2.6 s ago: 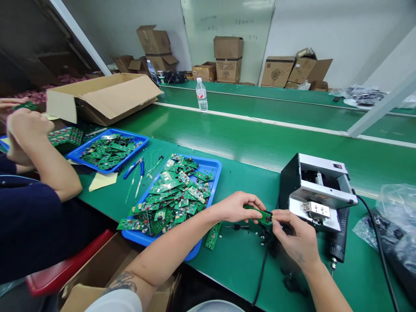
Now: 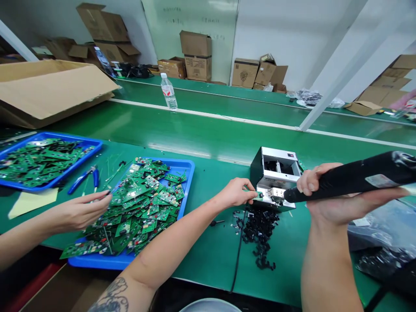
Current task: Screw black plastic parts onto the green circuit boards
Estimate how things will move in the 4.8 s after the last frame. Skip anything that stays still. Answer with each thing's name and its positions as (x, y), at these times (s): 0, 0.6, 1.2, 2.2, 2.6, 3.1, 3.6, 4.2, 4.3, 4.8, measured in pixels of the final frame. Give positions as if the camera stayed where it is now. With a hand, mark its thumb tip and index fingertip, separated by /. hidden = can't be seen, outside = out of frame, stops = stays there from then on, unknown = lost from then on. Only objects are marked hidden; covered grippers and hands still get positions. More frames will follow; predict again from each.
black electric screwdriver: hidden hidden hidden (338, 175) (334, 184) (338, 186) (336, 187) (312, 174) (312, 174) (331, 184)
right hand: (408, 185)/(320, 174) (415, 194)/(316, 177) (372, 163)/(289, 158) (409, 189)/(310, 173) (412, 195)/(309, 178) (414, 208)/(309, 180) outside/(311, 188) (391, 190)/(288, 178) (386, 191)/(286, 179) outside/(322, 164)

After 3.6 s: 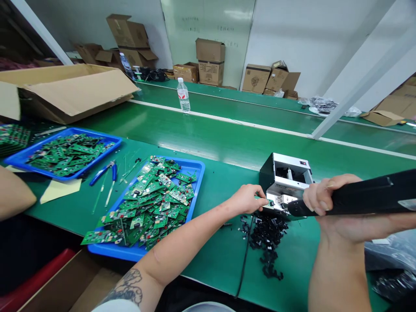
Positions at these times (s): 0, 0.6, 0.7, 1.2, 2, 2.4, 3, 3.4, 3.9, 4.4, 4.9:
black electric screwdriver: (361, 197) (337, 182) (336, 183) (351, 195) (307, 226) (314, 224) stops
green circuit board: (266, 202) (266, 202) (266, 202) (264, 204) (252, 200) (253, 212) (263, 224) (271, 246) (271, 247) (272, 246) (272, 242)
small black plastic part: hidden hidden hidden hidden hidden hidden (279, 271) (278, 258) (279, 259) (281, 256) (281, 251)
left hand: (268, 203)/(265, 203) (269, 203)/(265, 203) (269, 203)/(265, 203) (267, 203)/(263, 202) (254, 197)/(254, 194) (262, 208)/(256, 205) (277, 227)/(276, 229) (274, 253)/(277, 249) (278, 258)/(276, 252) (277, 255)/(278, 255) (278, 251)/(278, 249)
right hand: outside/(328, 197) outside/(303, 185) (413, 206)/(302, 186) outside/(340, 174) (306, 208)/(309, 212) (312, 254)/(314, 258) (280, 279)/(281, 280) (283, 268)/(281, 264) (284, 267)/(280, 262) (287, 266)/(284, 262) (287, 259)/(284, 254)

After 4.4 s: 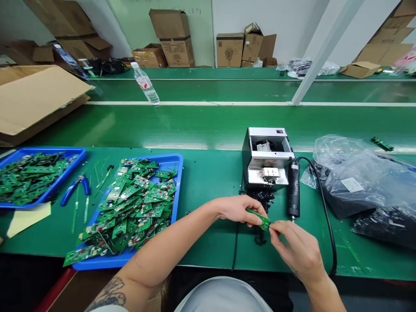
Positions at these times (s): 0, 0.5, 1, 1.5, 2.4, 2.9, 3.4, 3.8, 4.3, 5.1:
black electric screwdriver: (294, 191) (294, 191) (294, 191) (298, 190) (335, 144) (327, 150) (317, 147) (314, 145) (290, 132) (279, 135)
green circuit board: (259, 218) (260, 215) (256, 202) (244, 177) stops
small black plastic part: (268, 225) (269, 220) (263, 206) (248, 178) (251, 178) stops
left hand: (264, 225)/(266, 225) (265, 222)/(265, 219) (261, 207)/(260, 205) (247, 179)/(245, 178) (251, 178)/(244, 178) stops
right hand: (275, 232)/(271, 230) (275, 226)/(271, 223) (293, 205)/(292, 198) (290, 180)/(293, 177) (403, 148)/(305, 142) (382, 162)/(297, 146) (360, 158)/(288, 149) (381, 148)/(293, 137) (341, 133)/(270, 131) (316, 139)/(260, 139)

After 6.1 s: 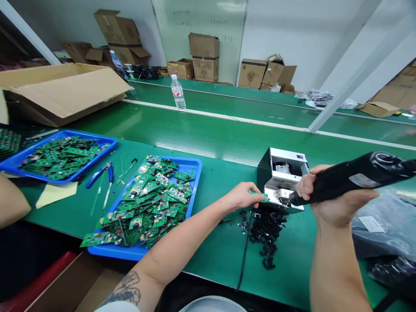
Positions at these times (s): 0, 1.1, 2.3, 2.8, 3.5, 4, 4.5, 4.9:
black electric screwdriver: (344, 178) (331, 171) (348, 207) (346, 202) (359, 203) (317, 217) (301, 222) (308, 210)
green circuit board: (260, 196) (260, 196) (257, 191) (252, 166) (260, 152) stops
green circuit board: hidden hidden hidden hidden hidden hidden (183, 178) (204, 170)
left hand: (266, 198)/(260, 198) (267, 199)/(261, 199) (258, 189)/(258, 193) (248, 165)/(249, 162) (265, 228)/(264, 223) (263, 215)/(267, 212) (180, 183)/(187, 177) (210, 176)/(207, 169)
right hand: (384, 198)/(312, 173) (391, 186)/(302, 170) (411, 228)/(332, 194) (395, 219)/(328, 192) (392, 219)/(331, 195) unknown

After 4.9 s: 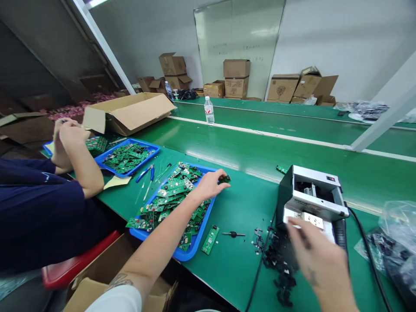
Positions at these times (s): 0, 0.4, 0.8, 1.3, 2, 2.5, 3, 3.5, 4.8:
black electric screwdriver: (340, 236) (340, 236) (340, 236) (340, 236) (340, 236) (340, 236) (340, 236) (379, 239) (273, 176)
green circuit board: (224, 179) (250, 203) (255, 210) (259, 218) (259, 220) (259, 222) (271, 217) (280, 214) (282, 216)
small black plastic part: hidden hidden (261, 223) (271, 221) (269, 224) (269, 226) (279, 220) (286, 217) (288, 218)
left hand: (229, 186)/(226, 179) (254, 207)/(253, 204) (258, 213)/(257, 212) (260, 221)/(262, 216) (260, 224)/(266, 222) (261, 226)/(265, 224) (276, 219)/(276, 219) (282, 217)/(281, 214) (286, 219)/(283, 217)
right hand: (294, 229)/(292, 220) (261, 231)/(259, 233) (264, 226)/(265, 226) (270, 225)/(272, 224) (271, 229)/(271, 228) (270, 227)/(270, 229) (347, 230)/(358, 233) (376, 238)/(371, 233) outside/(352, 209)

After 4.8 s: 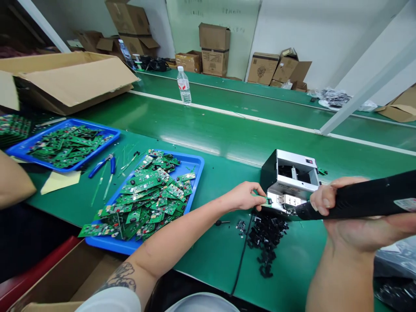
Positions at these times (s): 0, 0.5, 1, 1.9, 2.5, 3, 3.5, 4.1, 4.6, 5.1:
black electric screwdriver: hidden hidden hidden (376, 195) (366, 196) (353, 189) (364, 196) (313, 218) (310, 221) (310, 221)
green circuit board: (264, 199) (263, 200) (263, 200) (264, 200) (263, 200) (263, 200) (263, 201) (257, 204) (255, 203) (254, 210)
small black plastic part: (270, 201) (269, 202) (270, 201) (270, 202) (269, 202) (270, 202) (268, 203) (263, 211) hidden hidden
left hand: (268, 202)/(265, 200) (269, 202)/(265, 200) (269, 202)/(265, 200) (268, 202)/(264, 201) (268, 202)/(264, 201) (269, 203)/(265, 201) (267, 203)/(264, 200) (260, 200)/(256, 195) (264, 201)/(258, 202) (268, 207)/(264, 208)
right hand: outside/(335, 192) outside/(327, 170) (408, 183)/(311, 170) outside/(337, 189) outside/(330, 189) outside/(314, 185) outside/(330, 178) (314, 200)/(315, 208) (309, 231)/(310, 230) (264, 266)/(263, 267)

